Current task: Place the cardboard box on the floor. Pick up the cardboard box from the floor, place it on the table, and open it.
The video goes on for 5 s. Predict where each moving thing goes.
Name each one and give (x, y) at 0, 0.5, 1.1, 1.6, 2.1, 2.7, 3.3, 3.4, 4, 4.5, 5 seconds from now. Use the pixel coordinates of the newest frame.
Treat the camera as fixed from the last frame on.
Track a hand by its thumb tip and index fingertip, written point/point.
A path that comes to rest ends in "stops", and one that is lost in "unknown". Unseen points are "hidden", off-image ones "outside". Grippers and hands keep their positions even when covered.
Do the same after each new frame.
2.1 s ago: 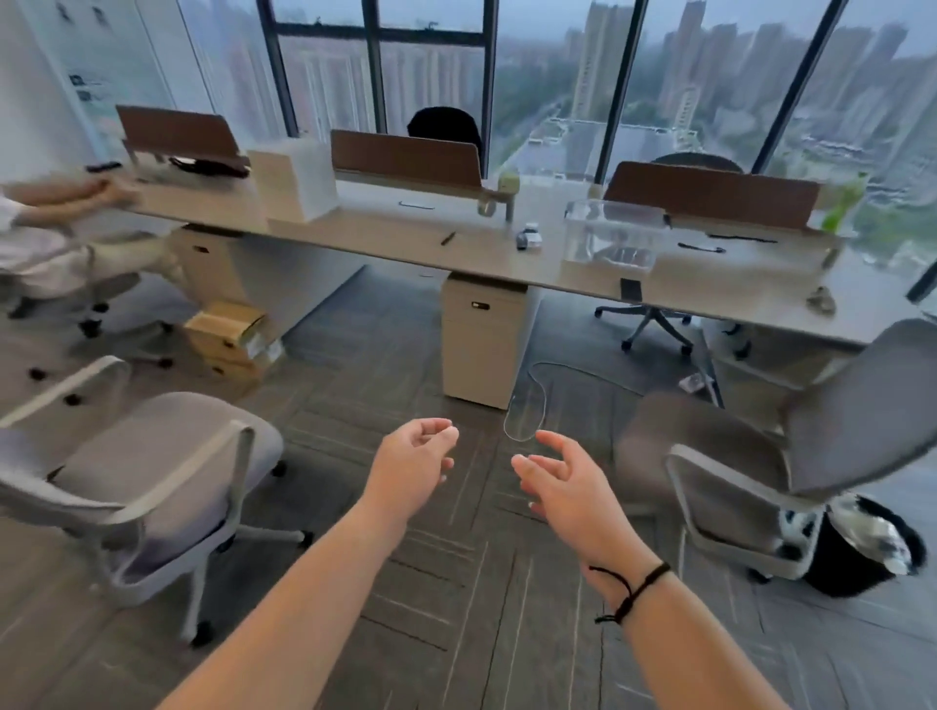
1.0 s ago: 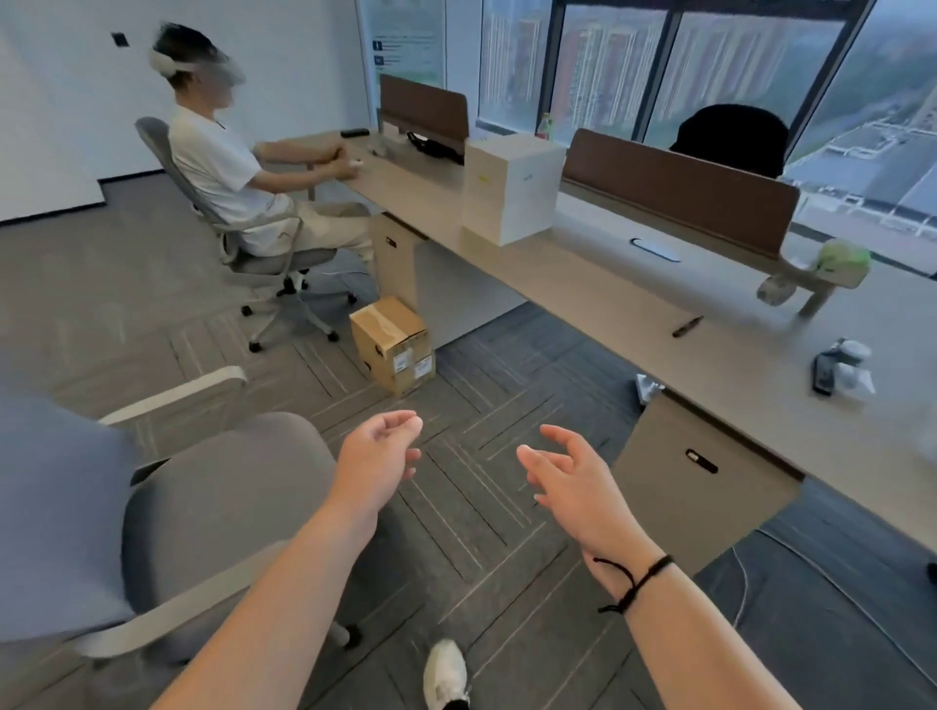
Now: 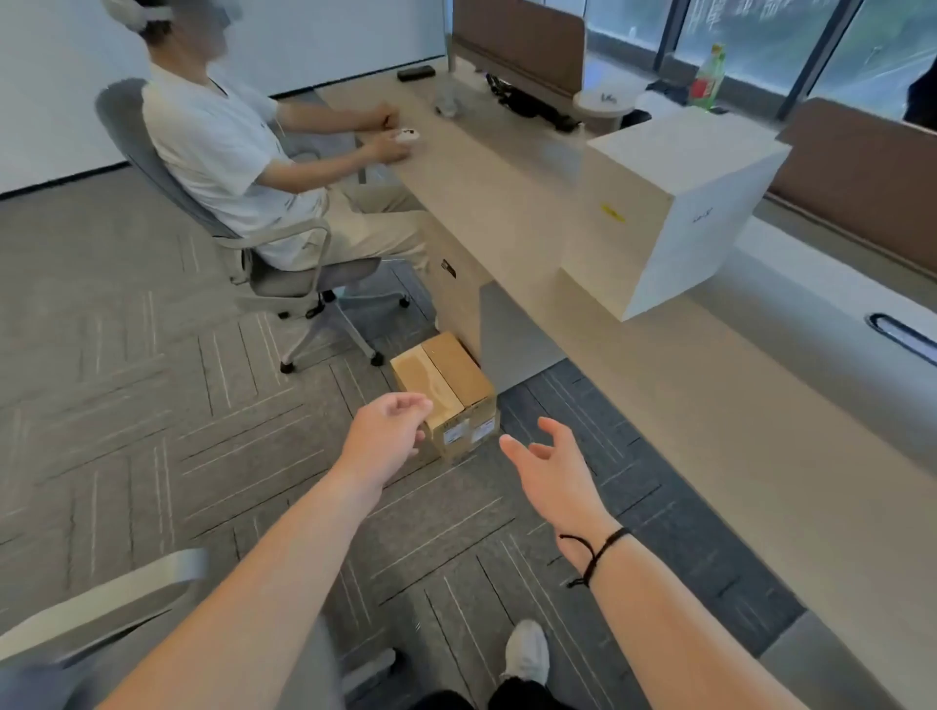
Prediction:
brown cardboard box: (447, 384) (447, 384) (447, 384) (448, 386) (449, 391) (423, 357) (399, 290) (405, 274) (539, 255) (728, 363) (843, 363)
left hand: (424, 397)/(430, 398) (411, 277)/(415, 285) (421, 292)/(422, 300) (425, 347)/(417, 341) (430, 353)/(422, 345) (401, 313)/(388, 311) (369, 235)/(345, 239) (372, 216)/(346, 218) (501, 190)/(463, 202) (691, 293)/(648, 304) (793, 278)/(763, 284)
right hand: (507, 429)/(543, 410) (460, 320)/(491, 324) (454, 342)/(475, 353) (459, 388)/(471, 406) (456, 393)/(462, 411) (439, 338)/(446, 368) (427, 279)/(436, 295) (434, 264)/(445, 282) (592, 245)/(595, 259) (826, 365)/(837, 398) outside

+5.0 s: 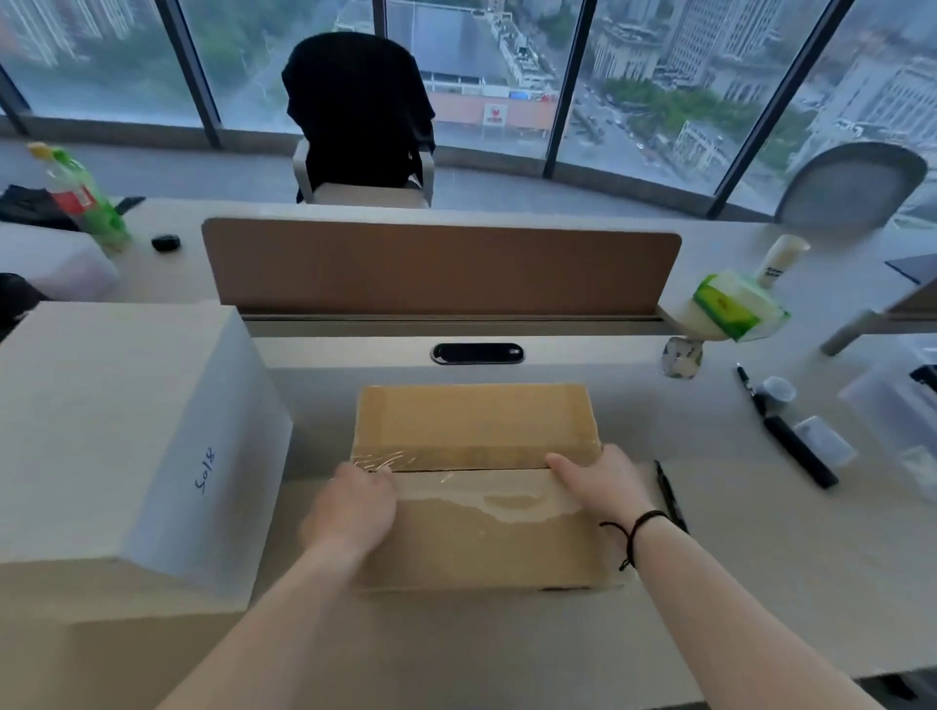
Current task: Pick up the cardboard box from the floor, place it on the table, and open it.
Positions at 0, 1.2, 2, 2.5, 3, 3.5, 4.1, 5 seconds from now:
brown cardboard box: (477, 480) (495, 449) (502, 446) (499, 450) (508, 503) (512, 499) (491, 439) (488, 436)
left hand: (377, 466)/(355, 478) (412, 424)/(380, 446) (426, 413)/(424, 445) (473, 482)/(453, 488) (514, 600)/(464, 505) (511, 546)/(475, 531) (483, 491)/(455, 409) (489, 452)/(455, 393)
right hand: (542, 453)/(575, 464) (552, 422)/(586, 417) (567, 398)/(575, 406) (535, 476)/(544, 445) (528, 575)/(532, 508) (530, 552)/(525, 514) (500, 400)/(506, 355) (493, 437)/(485, 372)

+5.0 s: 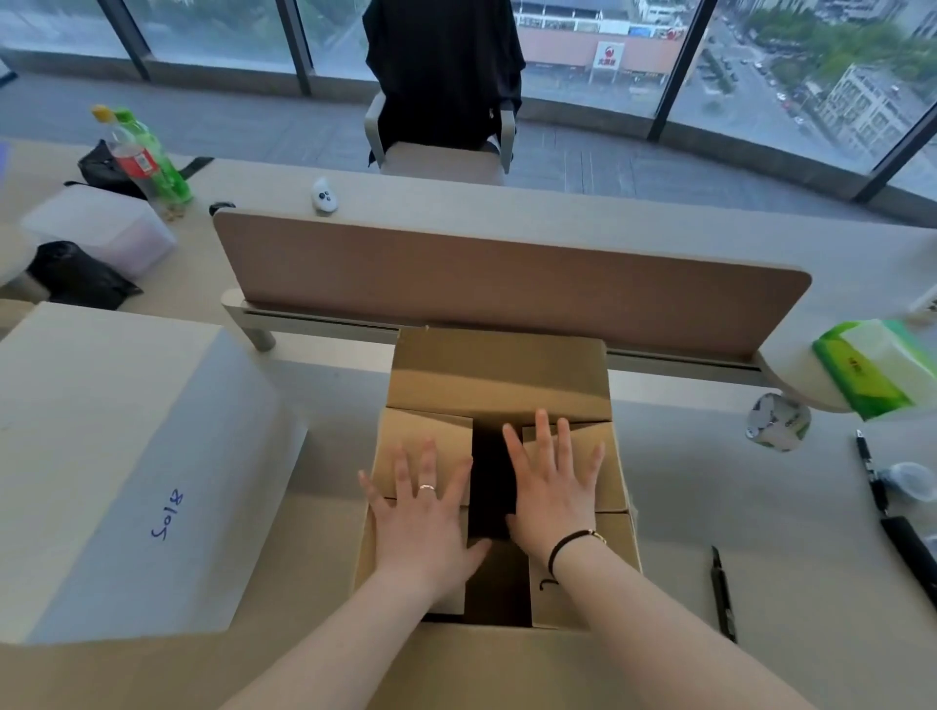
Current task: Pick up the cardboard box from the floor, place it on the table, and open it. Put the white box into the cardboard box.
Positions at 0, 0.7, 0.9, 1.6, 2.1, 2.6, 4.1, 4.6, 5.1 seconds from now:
brown cardboard box: (495, 512) (504, 556) (512, 551) (509, 534) (512, 531) (518, 559) outside stops
white box with handwriting: (110, 468) (110, 468) (110, 468) (110, 468) (110, 468) (110, 468) (61, 466) (51, 484) (41, 484)
left hand: (493, 529)/(466, 448) (381, 434)/(396, 389) (345, 453)/(347, 403) (378, 504)/(366, 442) (380, 497)/(369, 447) (390, 477)/(372, 428) outside outside outside
right hand: (506, 502)/(510, 423) (621, 447)/(600, 418) (649, 435)/(630, 408) (602, 503)/(635, 448) (609, 505)/(618, 456) (554, 483)/(577, 422) (111, 368)/(196, 334) (116, 414)/(214, 415) (104, 418)/(142, 401)

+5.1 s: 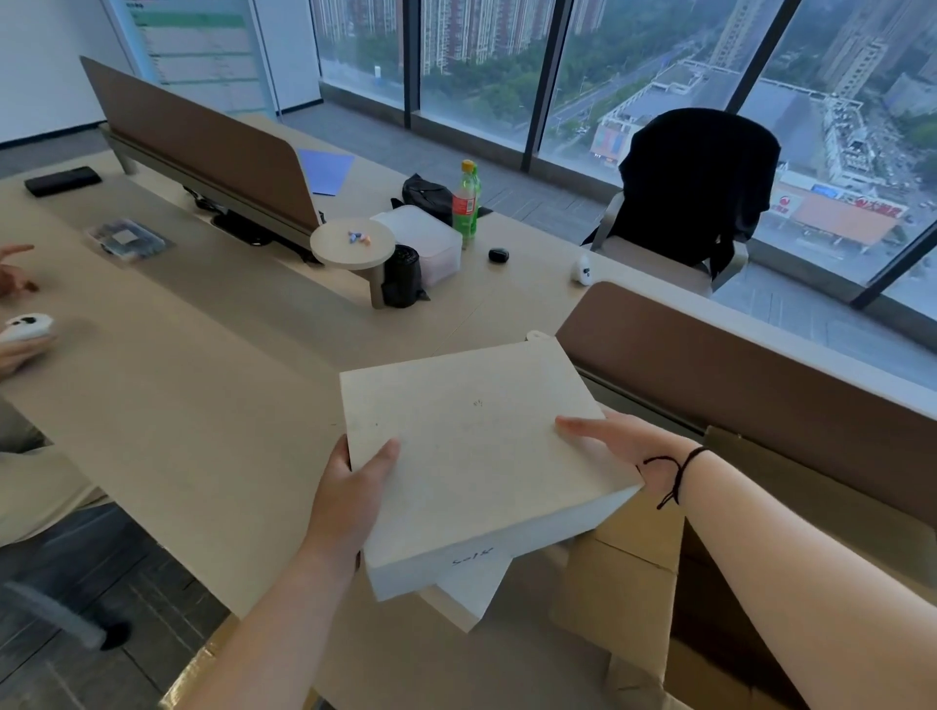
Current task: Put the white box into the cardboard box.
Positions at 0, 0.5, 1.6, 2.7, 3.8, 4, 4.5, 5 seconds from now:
brown cardboard box: (739, 608) (739, 608) (739, 608) (739, 608) (739, 608) (739, 608) outside outside
white box with handwriting: (480, 454) (490, 456) outside (840, 668) (792, 663) (794, 646) stops
left hand: (405, 442)/(395, 430) (406, 432)/(410, 421) (893, 594)/(880, 569) (777, 597)/(750, 579) (739, 630)/(716, 570) (668, 575)/(614, 537) (672, 520)/(628, 502) (844, 639)/(804, 605)
right hand: (555, 426)/(552, 417) (582, 432)/(576, 431) outside outside outside/(927, 693) outside outside outside

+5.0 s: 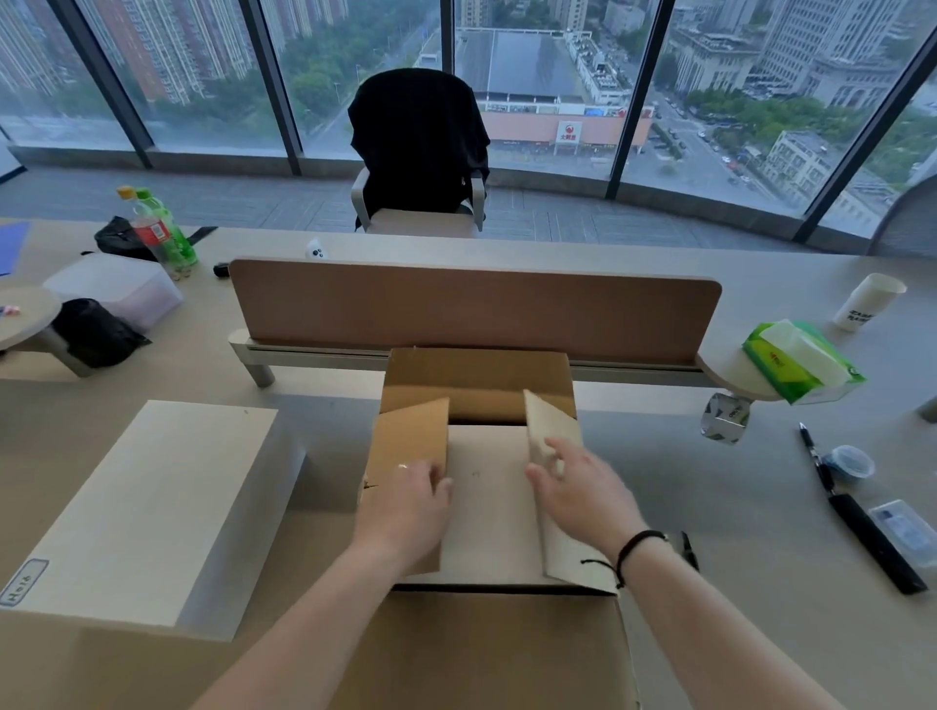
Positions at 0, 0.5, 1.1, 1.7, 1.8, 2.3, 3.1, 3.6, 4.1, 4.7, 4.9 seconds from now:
brown cardboard box: (483, 520) (479, 508) (483, 521) (467, 550) (467, 555) (466, 539) (482, 483) (478, 480) (476, 491) (479, 505) (479, 507)
left hand: (449, 470)/(440, 458) (449, 529)/(443, 482) (489, 588)/(474, 524) outside/(450, 623) outside/(447, 622) (423, 573)/(418, 527) (429, 491)/(377, 463) (425, 385)/(373, 378) (356, 374)/(387, 392) (408, 471)/(394, 441) (411, 472)/(385, 441)
right hand: (529, 461)/(542, 437) (513, 524)/(523, 479) (490, 589)/(496, 535) outside/(484, 632) outside/(488, 631) (507, 581)/(526, 528) (526, 505)/(544, 464) (520, 476)/(563, 441) (617, 385)/(569, 399) (545, 484)/(566, 443) (546, 486)/(567, 444)

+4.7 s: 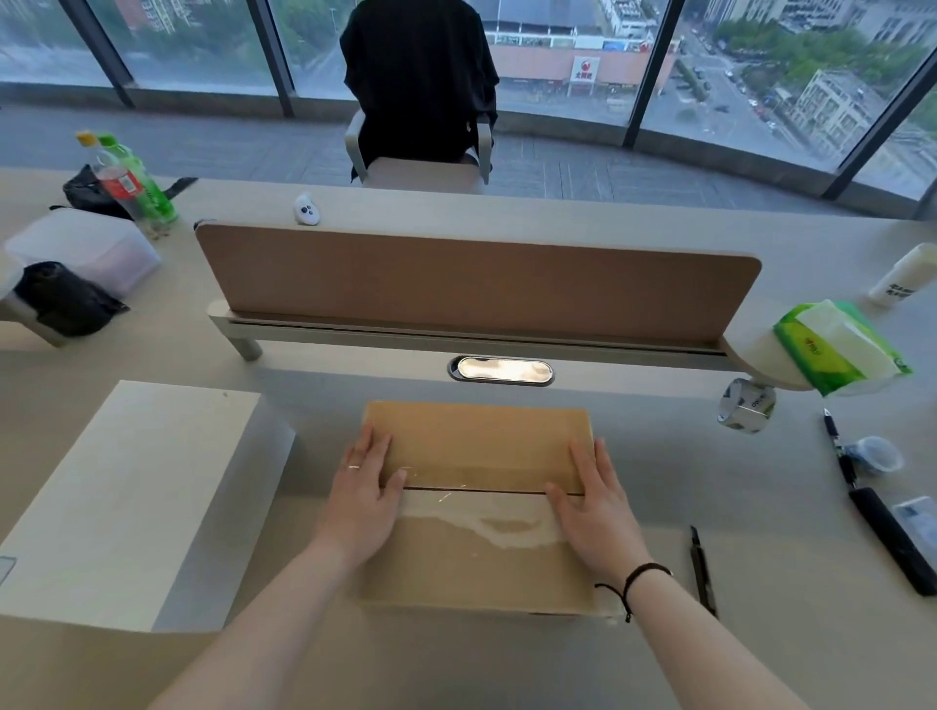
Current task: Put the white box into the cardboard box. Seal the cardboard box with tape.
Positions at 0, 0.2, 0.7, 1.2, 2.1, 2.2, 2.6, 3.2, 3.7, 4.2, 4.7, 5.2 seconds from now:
brown cardboard box: (477, 501) (477, 503) (475, 503) (464, 484) stops
roll of clear tape: (747, 405) (747, 405) (747, 405) (747, 405) (747, 405) (747, 405) (747, 405) (740, 426) (746, 427) (781, 408) (736, 417) (609, 453)
left hand: (400, 468)/(385, 432) (403, 470)/(376, 433) (403, 469)/(373, 431) (404, 465)/(377, 423) (619, 459)/(612, 426) (665, 451)/(652, 424) (762, 399)/(738, 386) (766, 387)/(755, 385) (778, 378)/(775, 381) (824, 343)/(824, 349) (738, 339)/(706, 333) (561, 353)/(556, 350)
right hand: (549, 485)/(574, 439) (550, 488)/(576, 440) (549, 492)/(578, 444) (543, 492)/(554, 454) (631, 461)/(630, 430) (680, 454)/(682, 422) (788, 419)/(796, 412) (766, 392)/(763, 386) (770, 389)/(784, 400) (813, 363)/(804, 369) (756, 358)/(750, 372) (580, 395)/(586, 414)

